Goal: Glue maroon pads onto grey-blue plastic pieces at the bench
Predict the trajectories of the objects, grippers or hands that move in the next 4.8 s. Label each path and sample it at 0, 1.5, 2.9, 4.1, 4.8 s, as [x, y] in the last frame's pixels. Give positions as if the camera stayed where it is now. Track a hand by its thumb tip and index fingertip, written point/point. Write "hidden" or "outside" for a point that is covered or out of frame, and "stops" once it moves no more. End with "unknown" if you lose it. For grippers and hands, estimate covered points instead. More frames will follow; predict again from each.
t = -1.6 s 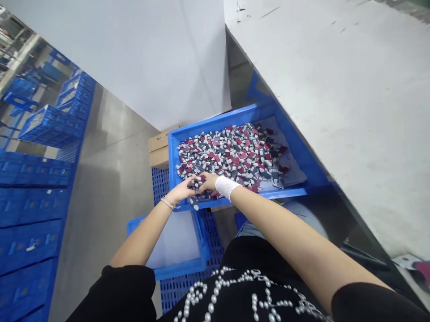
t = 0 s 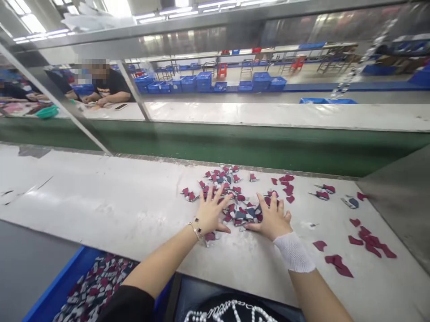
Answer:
bunch of maroon-padded grey pieces: [242, 213] [234, 208] [86, 281] hidden hidden
left hand: [231, 234]/[232, 194] [223, 216]/[234, 194] [117, 276]/[123, 250] [69, 265]/[65, 265] [220, 189]/[217, 171]
right hand: [245, 223]/[258, 194] [237, 208]/[236, 197] [125, 259]/[125, 244] [236, 262]/[230, 232] [218, 178]/[221, 171]

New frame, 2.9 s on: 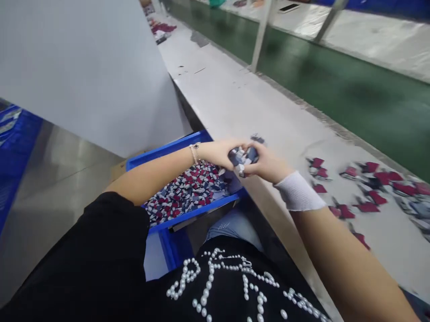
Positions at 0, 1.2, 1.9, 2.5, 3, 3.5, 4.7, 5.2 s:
bunch of maroon-padded grey pieces: [386, 182] [386, 182] [371, 182] [358, 205] [337, 186] [348, 186] [175, 156] hidden
left hand: [232, 171]/[244, 158] [191, 136]/[188, 134] [390, 200]/[411, 174] [363, 230]/[394, 202] [346, 186]/[366, 180] [356, 188]/[369, 176] [181, 155]/[177, 152] [172, 184]/[165, 177]
right hand: [238, 164]/[240, 155] [326, 270]/[339, 244] [386, 182]/[402, 178] [381, 216]/[392, 203] [359, 202]/[374, 186] [364, 198]/[372, 188] unknown

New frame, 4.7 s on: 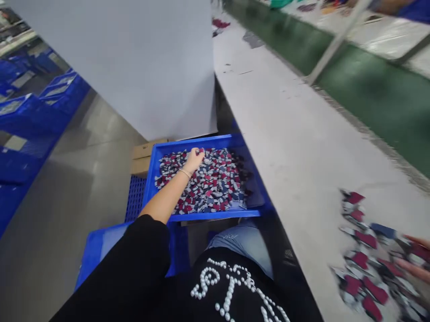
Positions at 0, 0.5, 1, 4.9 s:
left hand: [208, 153]/[204, 149] [191, 179]/[184, 170] [234, 188]/[248, 191] unknown

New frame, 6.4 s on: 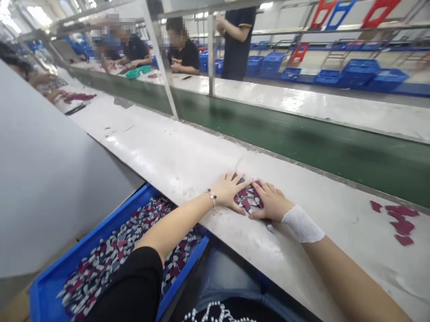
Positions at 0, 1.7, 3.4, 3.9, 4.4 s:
left hand: [246, 216]/[253, 181] [221, 173]/[230, 170] [173, 221]/[169, 213] unknown
right hand: [251, 206]/[251, 186] [166, 245]/[168, 230] [221, 281]/[221, 263] outside unknown

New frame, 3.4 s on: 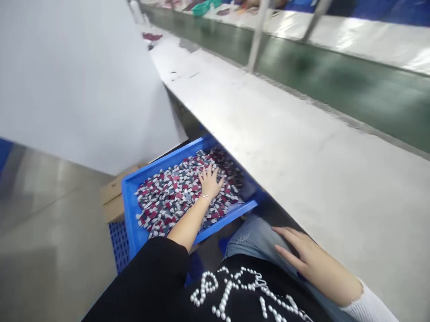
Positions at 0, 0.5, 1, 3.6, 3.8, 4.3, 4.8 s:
right hand: [274, 243]/[269, 228] outside outside outside outside outside outside

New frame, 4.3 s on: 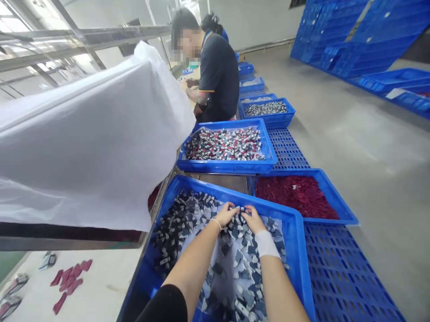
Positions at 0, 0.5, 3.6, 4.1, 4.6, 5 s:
right hand: [240, 211]/[243, 208] [252, 228]/[256, 224] unknown

